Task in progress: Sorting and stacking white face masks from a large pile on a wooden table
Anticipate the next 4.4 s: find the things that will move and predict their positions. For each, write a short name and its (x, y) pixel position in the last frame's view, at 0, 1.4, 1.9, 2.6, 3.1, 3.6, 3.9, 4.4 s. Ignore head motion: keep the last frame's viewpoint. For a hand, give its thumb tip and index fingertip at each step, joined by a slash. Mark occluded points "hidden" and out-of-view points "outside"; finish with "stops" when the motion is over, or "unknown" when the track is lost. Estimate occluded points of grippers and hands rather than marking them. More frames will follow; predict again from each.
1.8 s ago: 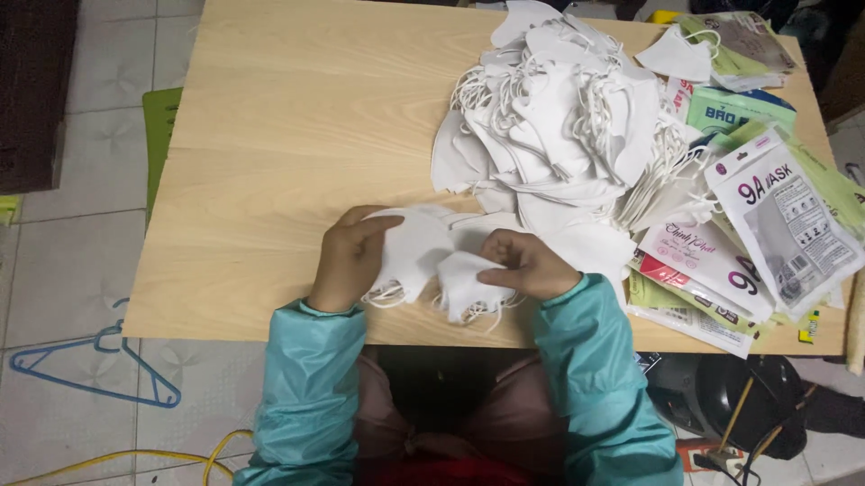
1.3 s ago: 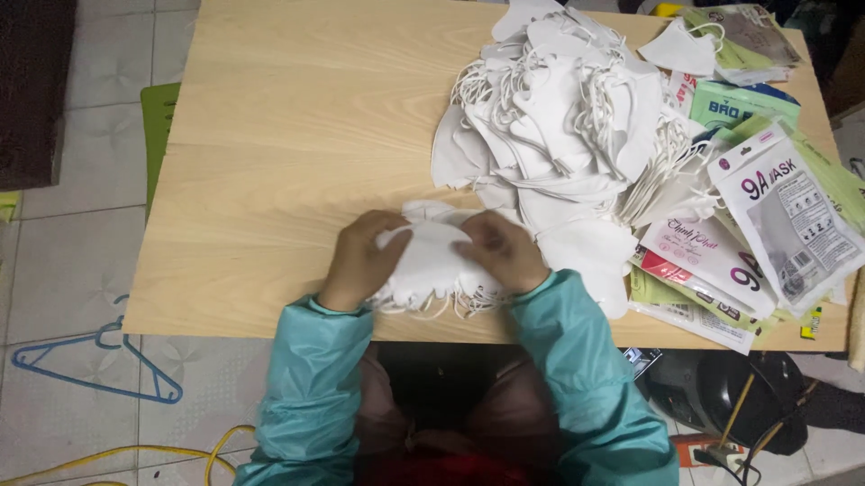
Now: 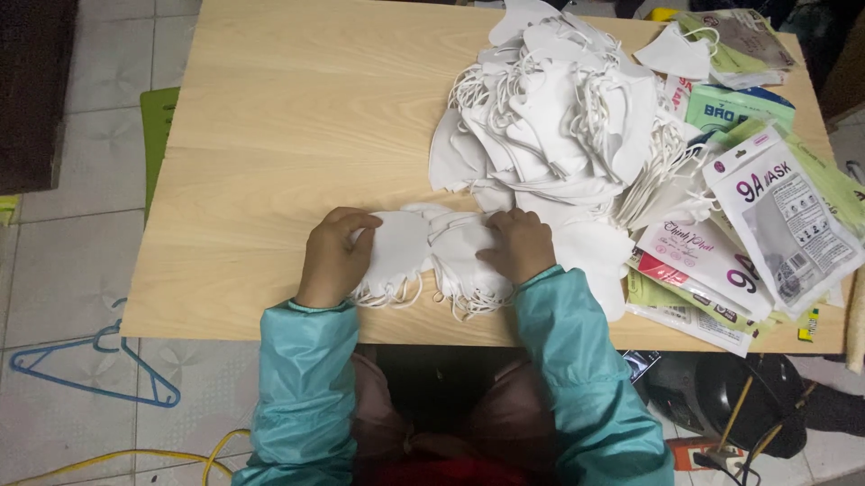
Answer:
stack of white face masks: (395, 251) (410, 263) (400, 265) (397, 242) (414, 249) (411, 239) (407, 238) (405, 234)
white face mask: (470, 254) (480, 242) (423, 264) hidden hidden hidden hidden hidden
white face mask: hidden hidden hidden (477, 249) (471, 263) (416, 235) hidden hidden
left hand: (367, 230)/(378, 224) (403, 238)/(400, 235) (395, 237)/(392, 233) (369, 218)/(367, 214) (390, 229)/(411, 223) (390, 222)/(393, 206) (381, 221)/(396, 201) (386, 220)/(399, 209)
right hand: (484, 256)/(491, 226) (515, 210)/(520, 209) (474, 230)/(474, 222) (487, 242)/(491, 213) (488, 244)/(486, 235) (474, 216)/(474, 204) (471, 245)/(475, 208) (483, 231)/(478, 211)

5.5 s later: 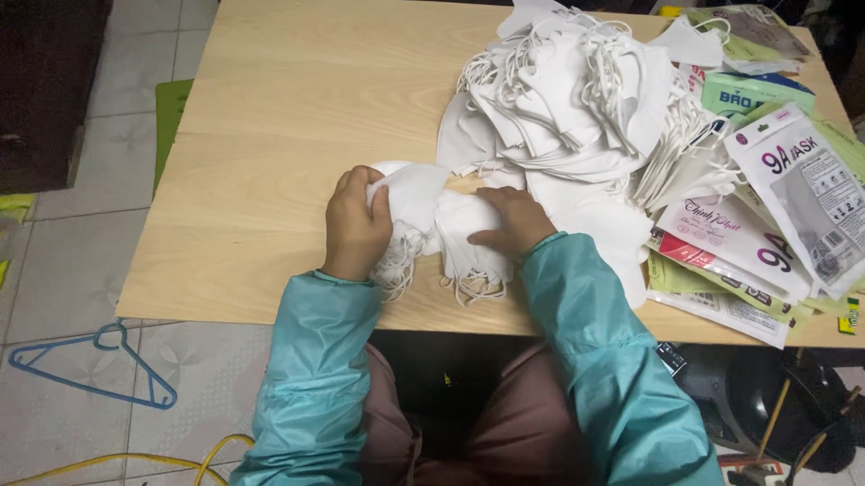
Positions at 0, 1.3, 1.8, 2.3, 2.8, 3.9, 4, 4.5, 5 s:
stack of white face masks: (406, 207) (404, 200) (396, 195) (399, 195) (415, 230) (401, 220) (411, 223) (396, 226) (395, 240)
white face mask: hidden (466, 242) (463, 239) (472, 226) (445, 238) hidden hidden hidden hidden
white face mask: hidden hidden hidden hidden hidden (464, 229) (448, 232) (401, 223) hidden
left hand: (380, 185)/(381, 181) (377, 182)/(374, 181) (360, 182)/(361, 161) (364, 187)/(378, 174) (423, 209)/(424, 202) (387, 193)/(398, 186) (408, 194)/(410, 191) (367, 196)/(366, 186) (374, 202)/(369, 191)
right hand: (471, 237)/(477, 191) (471, 227)/(477, 203) (474, 233)/(479, 215) (489, 209)/(493, 187) (456, 218)/(461, 195) (482, 213)/(484, 200) (471, 218)/(472, 206) (473, 228)/(478, 196) (467, 225)/(477, 191)

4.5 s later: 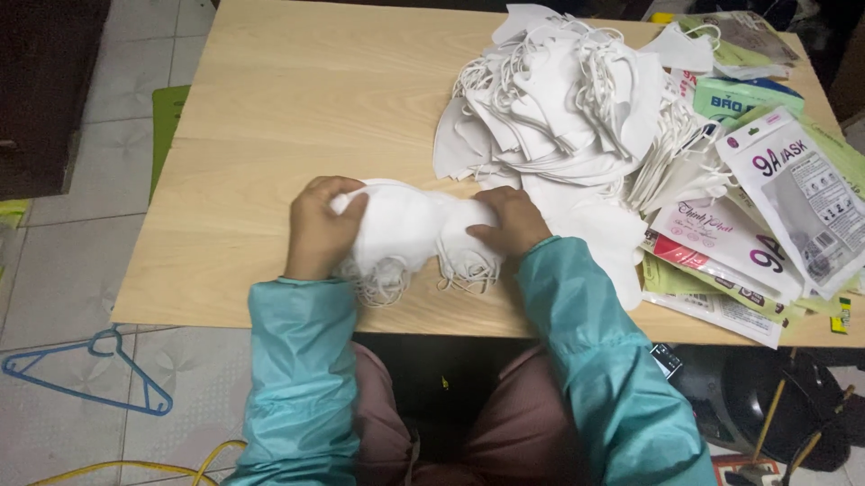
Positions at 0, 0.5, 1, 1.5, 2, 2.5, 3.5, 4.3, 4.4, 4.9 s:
stack of white face masks: (392, 227) (391, 241) (369, 230) (400, 229) (406, 224) (403, 224) (398, 212) (413, 217) stops
white face mask: hidden (453, 226) (455, 191) (405, 216) (411, 218) hidden hidden hidden hidden hidden
left hand: (363, 197)/(362, 188) (370, 204)/(365, 193) (349, 197)/(346, 185) (379, 173)/(383, 169) (387, 200)/(398, 170) (374, 197)/(392, 186) (376, 191)/(387, 181) (387, 195)/(385, 189) (388, 197)/(386, 189) (383, 197)/(396, 186)
right hand: (468, 229)/(473, 197) (462, 226)/(471, 192) (466, 192)/(465, 177) (414, 201)/(416, 188) (437, 212)/(449, 189) (445, 240)/(465, 208) (503, 187)/(501, 181) (508, 224)/(516, 194) (509, 227)/(515, 194) (504, 215)/(506, 203)

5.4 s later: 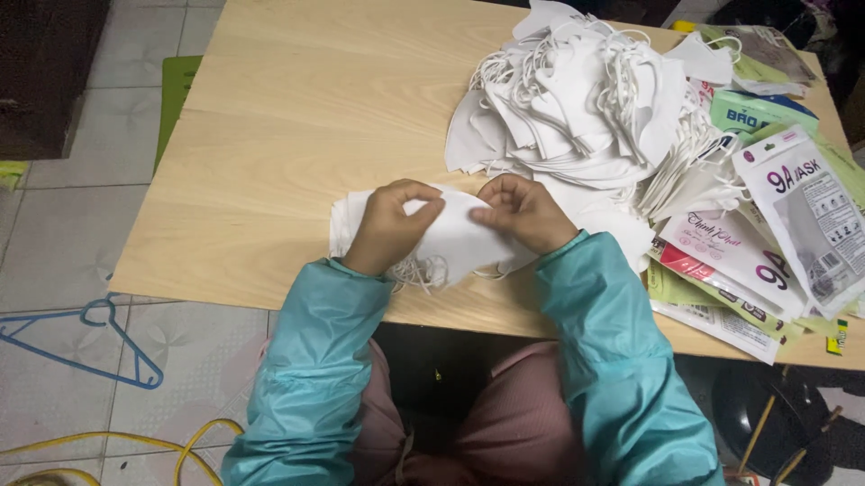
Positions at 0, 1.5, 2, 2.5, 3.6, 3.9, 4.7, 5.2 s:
stack of white face masks: (426, 229) (439, 230) (421, 200) (420, 201) (411, 205) (406, 210) (428, 209) (419, 201)
white face mask: (462, 236) (467, 231) (424, 197) hidden hidden hidden hidden hidden
white face mask: hidden hidden (499, 222) (493, 229) (417, 200) hidden hidden hidden
white face mask: hidden hidden hidden hidden (462, 228) (461, 221) (437, 204) (421, 196)
left hand: (439, 203)/(442, 198) (433, 194)/(438, 188) (396, 182)/(392, 132) (396, 179)/(416, 168) (392, 182)/(385, 177) (387, 189)/(379, 183) (419, 184)/(407, 164) (383, 177)/(404, 151)
right hand: (471, 217)/(479, 200) (473, 210)/(477, 201) (503, 220)/(519, 197) (503, 223)/(509, 210) (468, 224)/(484, 198) (476, 221)/(487, 204) (462, 196)/(467, 193) (465, 224)/(475, 205)

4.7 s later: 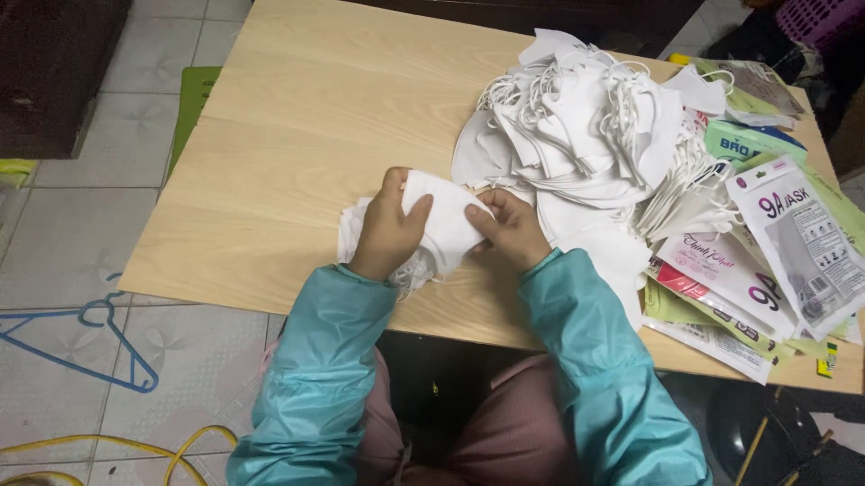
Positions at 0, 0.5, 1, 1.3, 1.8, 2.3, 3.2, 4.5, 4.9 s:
stack of white face masks: (435, 220) (427, 212) (412, 209) (420, 211) (370, 175) (313, 145) (425, 197) (428, 213) (421, 199)
small pile of white face masks: (378, 240) (378, 240) (378, 240) (378, 240) (378, 240) (400, 237) (498, 235) (512, 245) (512, 245)
white face mask: hidden (461, 240) (466, 198) (424, 207) hidden hidden hidden hidden hidden
white face mask: hidden hidden hidden hidden hidden hidden hidden (450, 218) (423, 198)
left hand: (428, 195)/(417, 176) (394, 188)/(415, 164) (413, 170)/(410, 165) (403, 180)/(410, 176) (319, 153)/(324, 148) (256, 147)/(264, 141) (387, 175)/(399, 159) (415, 188)/(419, 181) (383, 176)/(387, 155)
right hand: (468, 209)/(472, 206) (468, 237)/(478, 219) (503, 205)/(512, 192) (461, 232)/(472, 203) (404, 270)/(403, 235) (360, 280)/(347, 247) (500, 233)/(515, 191) (486, 215)/(501, 204) (495, 239)/(506, 211)

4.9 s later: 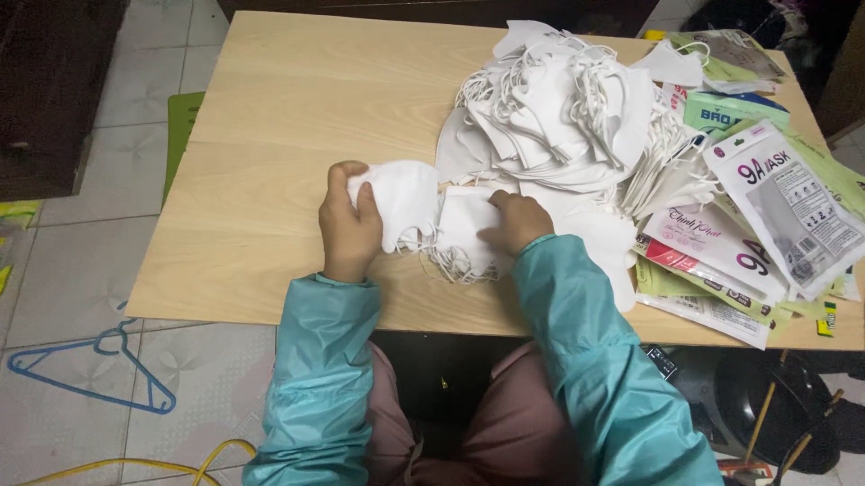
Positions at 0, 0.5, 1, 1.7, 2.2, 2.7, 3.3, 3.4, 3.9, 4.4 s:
stack of white face masks: (400, 203) (404, 204) (412, 218) (401, 209) (421, 241) (403, 218) (402, 213) (403, 210) (403, 217) (402, 230)
white face mask: (470, 224) (450, 235) (416, 215) hidden hidden hidden hidden hidden hidden hidden
white face mask: hidden hidden hidden (478, 231) (440, 246) (404, 216) hidden hidden hidden hidden
white face mask: hidden hidden hidden hidden hidden (472, 226) (472, 228) (476, 233) (449, 251) (403, 227)
left hand: (360, 183)/(362, 163) (387, 191)/(395, 183) (384, 195)/(387, 184) (367, 192)/(380, 181) (432, 216)/(426, 206) (377, 197)/(379, 187) (365, 194)/(378, 186) (364, 193)/(375, 184) (388, 181)/(398, 195) (382, 195)/(380, 194)
right hand: (482, 234)/(491, 205) (463, 222)/(462, 212) (487, 210)/(493, 194) (483, 212)/(485, 200) (445, 226)/(447, 214) (478, 225)/(487, 196) (479, 217)/(486, 203) (476, 231)/(482, 215) (463, 234)/(463, 220) (471, 221)/(479, 196)

